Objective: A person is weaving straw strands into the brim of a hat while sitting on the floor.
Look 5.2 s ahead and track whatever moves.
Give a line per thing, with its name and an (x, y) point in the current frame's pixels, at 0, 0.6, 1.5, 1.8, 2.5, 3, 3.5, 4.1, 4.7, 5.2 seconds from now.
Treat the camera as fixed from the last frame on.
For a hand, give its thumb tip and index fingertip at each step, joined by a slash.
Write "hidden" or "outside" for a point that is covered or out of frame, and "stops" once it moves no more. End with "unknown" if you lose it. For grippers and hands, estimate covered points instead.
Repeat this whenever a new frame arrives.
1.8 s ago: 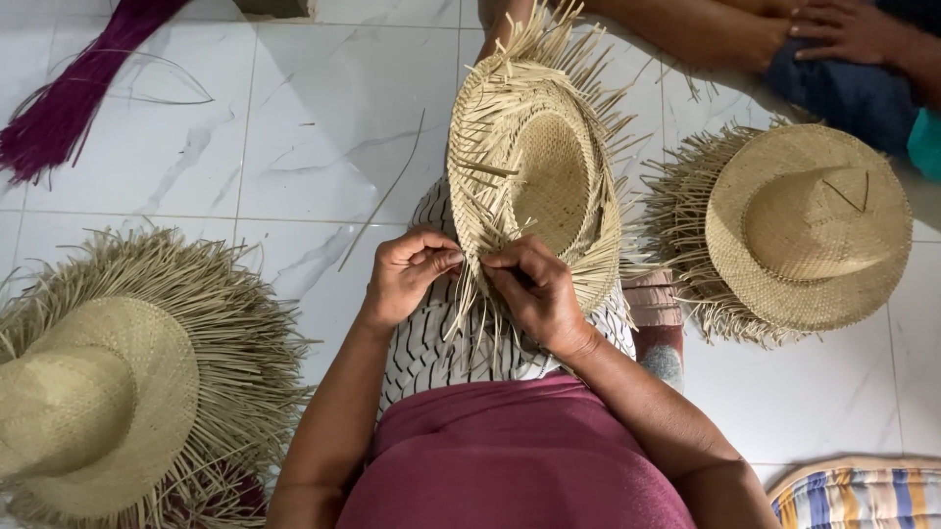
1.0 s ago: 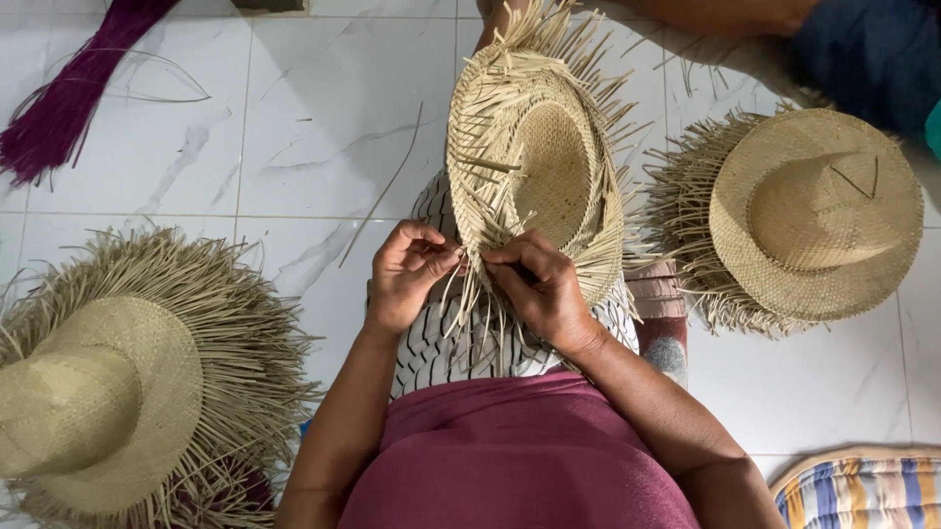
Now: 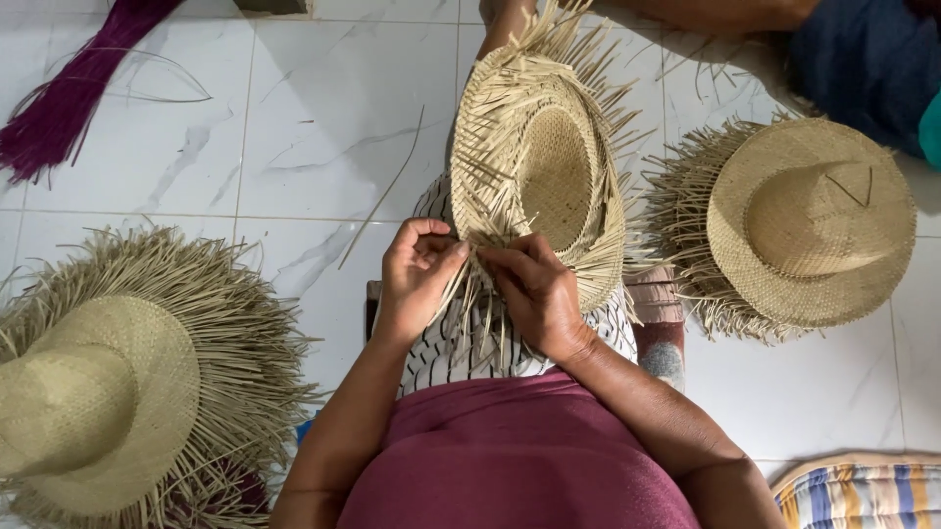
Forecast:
partly woven straw hat: (540, 173) (543, 176) (534, 177) (544, 177) (547, 160) (550, 143) stops
left hand: (466, 249)/(446, 231) (474, 245)/(478, 248) (449, 222)/(446, 240) (450, 226)/(446, 241) (461, 237)/(468, 244) (471, 234)/(471, 229) (482, 242)/(468, 222) (495, 237)/(475, 228) (491, 240)/(477, 230) (473, 234)/(469, 196)
right hand: (494, 266)/(482, 254) (492, 265)/(479, 250) (519, 284)/(487, 249) (510, 283)/(477, 256) (510, 262)/(501, 241) (535, 240)/(544, 208) (531, 237)/(537, 213) stops

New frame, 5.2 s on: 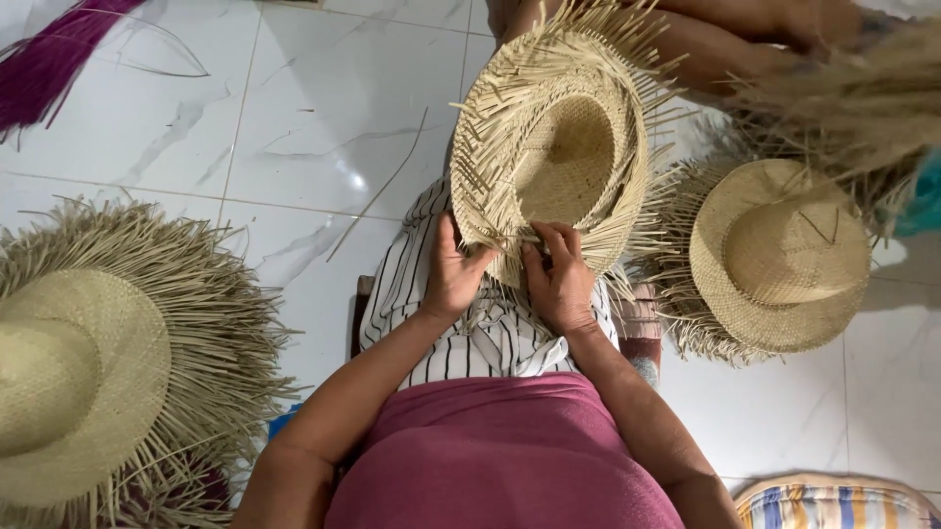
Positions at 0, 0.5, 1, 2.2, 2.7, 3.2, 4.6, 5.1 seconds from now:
partly woven straw hat: (550, 156) (543, 153) (539, 152) (527, 148) (509, 150) (485, 154) (484, 158) (495, 150)
left hand: (472, 238)/(472, 201) (470, 242)/(473, 233) (468, 236)/(472, 231) (467, 239)/(467, 236) (450, 214)/(460, 220) (445, 205)/(425, 189) (424, 201)/(440, 197) (450, 204)/(437, 188)
right hand: (524, 247)/(531, 225) (519, 247)/(527, 223) (519, 243)/(525, 221) (516, 243)/(517, 226) (512, 238)/(514, 225) (500, 239)/(496, 224) (499, 238)/(504, 226) (505, 235)/(506, 220)

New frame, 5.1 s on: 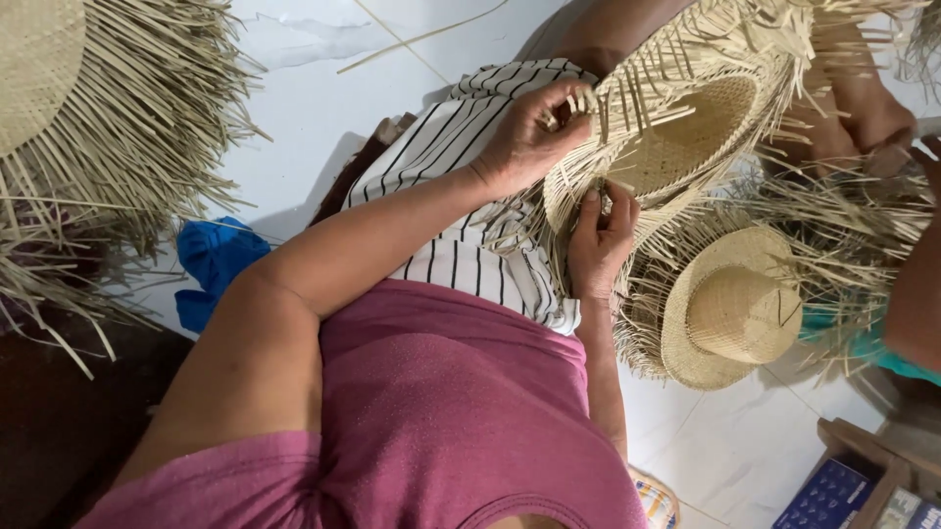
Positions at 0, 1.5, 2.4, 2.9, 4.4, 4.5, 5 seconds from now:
partly woven straw hat: (676, 118) (681, 118) (666, 137) (663, 143) (667, 141) (671, 143) (661, 149)
left hand: (590, 129)/(602, 104) (629, 54)/(637, 53) (592, 200)/(585, 184) (617, 165)/(601, 181) (612, 226)/(591, 179) (616, 226)/(600, 174) (617, 148)/(603, 134)
right hand: (590, 194)/(599, 181) (595, 196)/(605, 183) (627, 209)/(605, 230) (627, 212)/(606, 216) (604, 218)/(595, 208) (602, 216)/(594, 207) (603, 208)/(588, 214)

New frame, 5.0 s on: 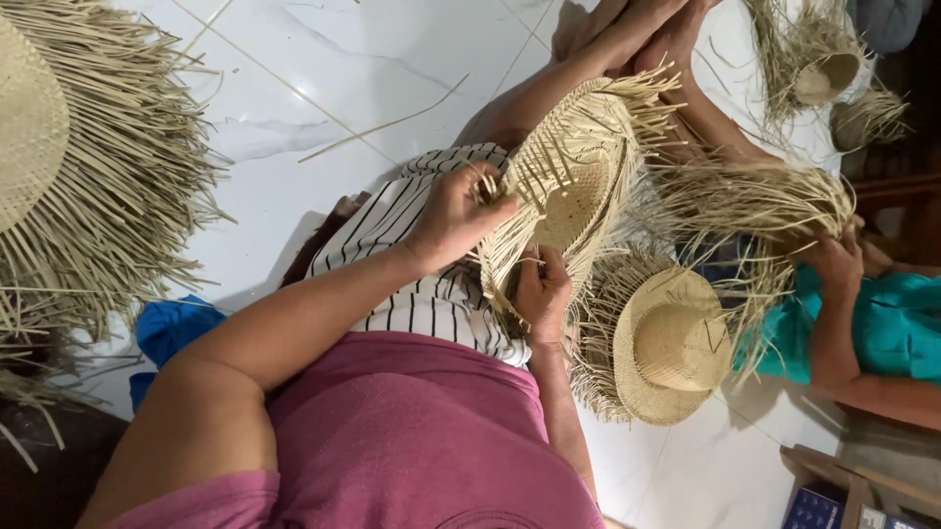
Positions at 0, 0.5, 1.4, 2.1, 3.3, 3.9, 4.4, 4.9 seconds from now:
partly woven straw hat: (563, 194) (558, 183) (552, 189) (555, 199) (551, 222) (552, 233) stops
left hand: (523, 197)/(511, 187) (517, 156)/(518, 171) (506, 221)/(512, 222) (508, 195)/(513, 209) (503, 220)/(505, 228) (521, 276)/(510, 293) (520, 213)/(501, 245) (506, 249)/(501, 253)
right hand: (528, 249)/(517, 255) (538, 262)/(535, 251) (538, 242)/(524, 247) (538, 254)/(528, 270) (526, 265)/(518, 250) (542, 265)/(534, 257) (554, 266)/(536, 263) (538, 284)/(527, 273)

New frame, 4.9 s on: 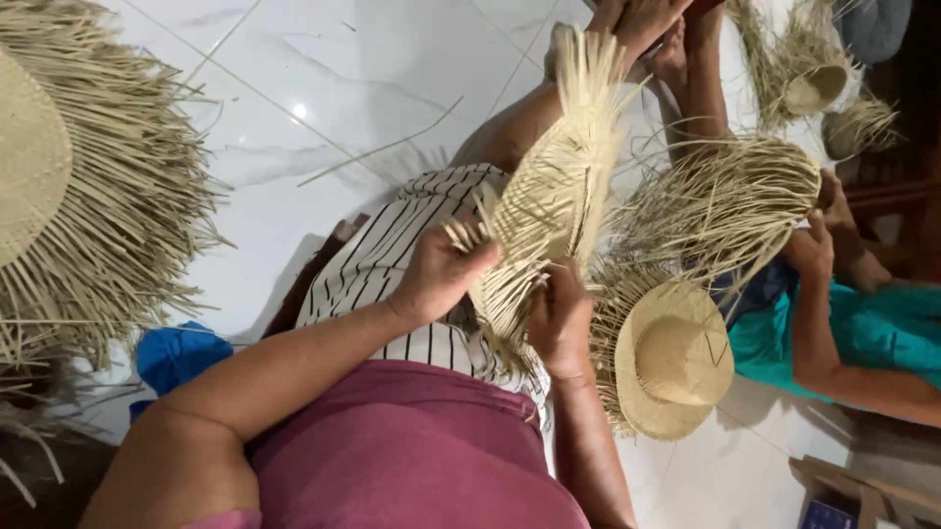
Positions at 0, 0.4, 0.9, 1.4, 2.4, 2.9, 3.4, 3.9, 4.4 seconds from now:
partly woven straw hat: (550, 228) (550, 218) (543, 221) (543, 209) (562, 213) (562, 214) (564, 238) (573, 260) (540, 245)
left hand: (507, 250)/(503, 255) (507, 274)/(505, 274) (492, 238)/(486, 252) (488, 198)/(486, 200) (469, 259)/(485, 237) (480, 260)/(476, 208) (490, 191)/(488, 180) (494, 259)/(510, 239) (434, 331)/(458, 322)
right hand: (544, 283)/(532, 272) (559, 268)/(539, 272) (538, 259)/(523, 273) (534, 266)/(522, 259) (549, 294)/(542, 279) (540, 300)/(536, 281) (521, 304)/(521, 290) (522, 234)/(521, 218) (498, 257)/(501, 263)

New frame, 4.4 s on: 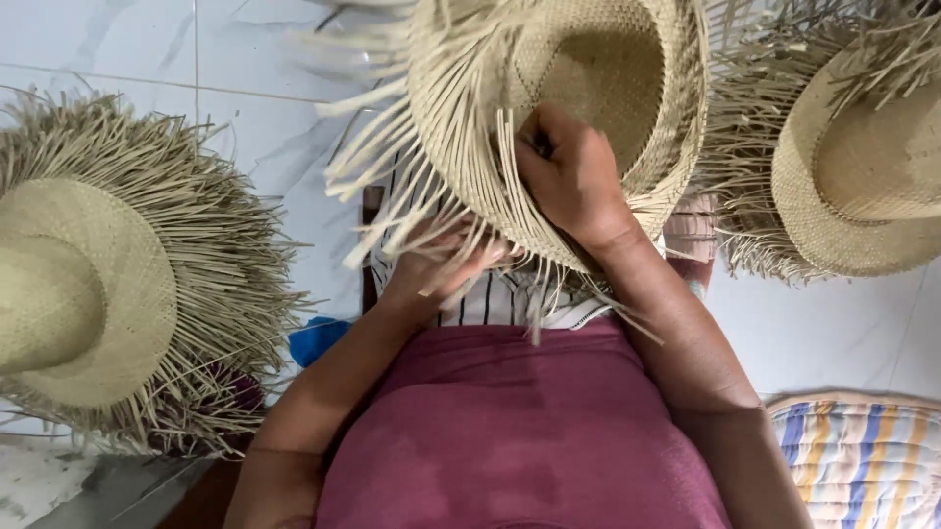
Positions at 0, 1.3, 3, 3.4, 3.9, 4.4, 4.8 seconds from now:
partly woven straw hat: (566, 103) (573, 129) (558, 117) (545, 119) (562, 117) (556, 120) (560, 127)
left hand: (474, 266)/(501, 245) (482, 257)/(484, 256) (398, 54)/(370, 49) (465, 219)/(470, 186) (477, 225)/(471, 205) (477, 206)/(468, 185) (483, 207)/(476, 190)
right hand: (516, 148)/(527, 152) (509, 132)/(531, 147) (767, 219)/(762, 207) outside/(914, 265) (532, 242)/(513, 222) (529, 239)/(509, 218) (529, 228)/(514, 214)

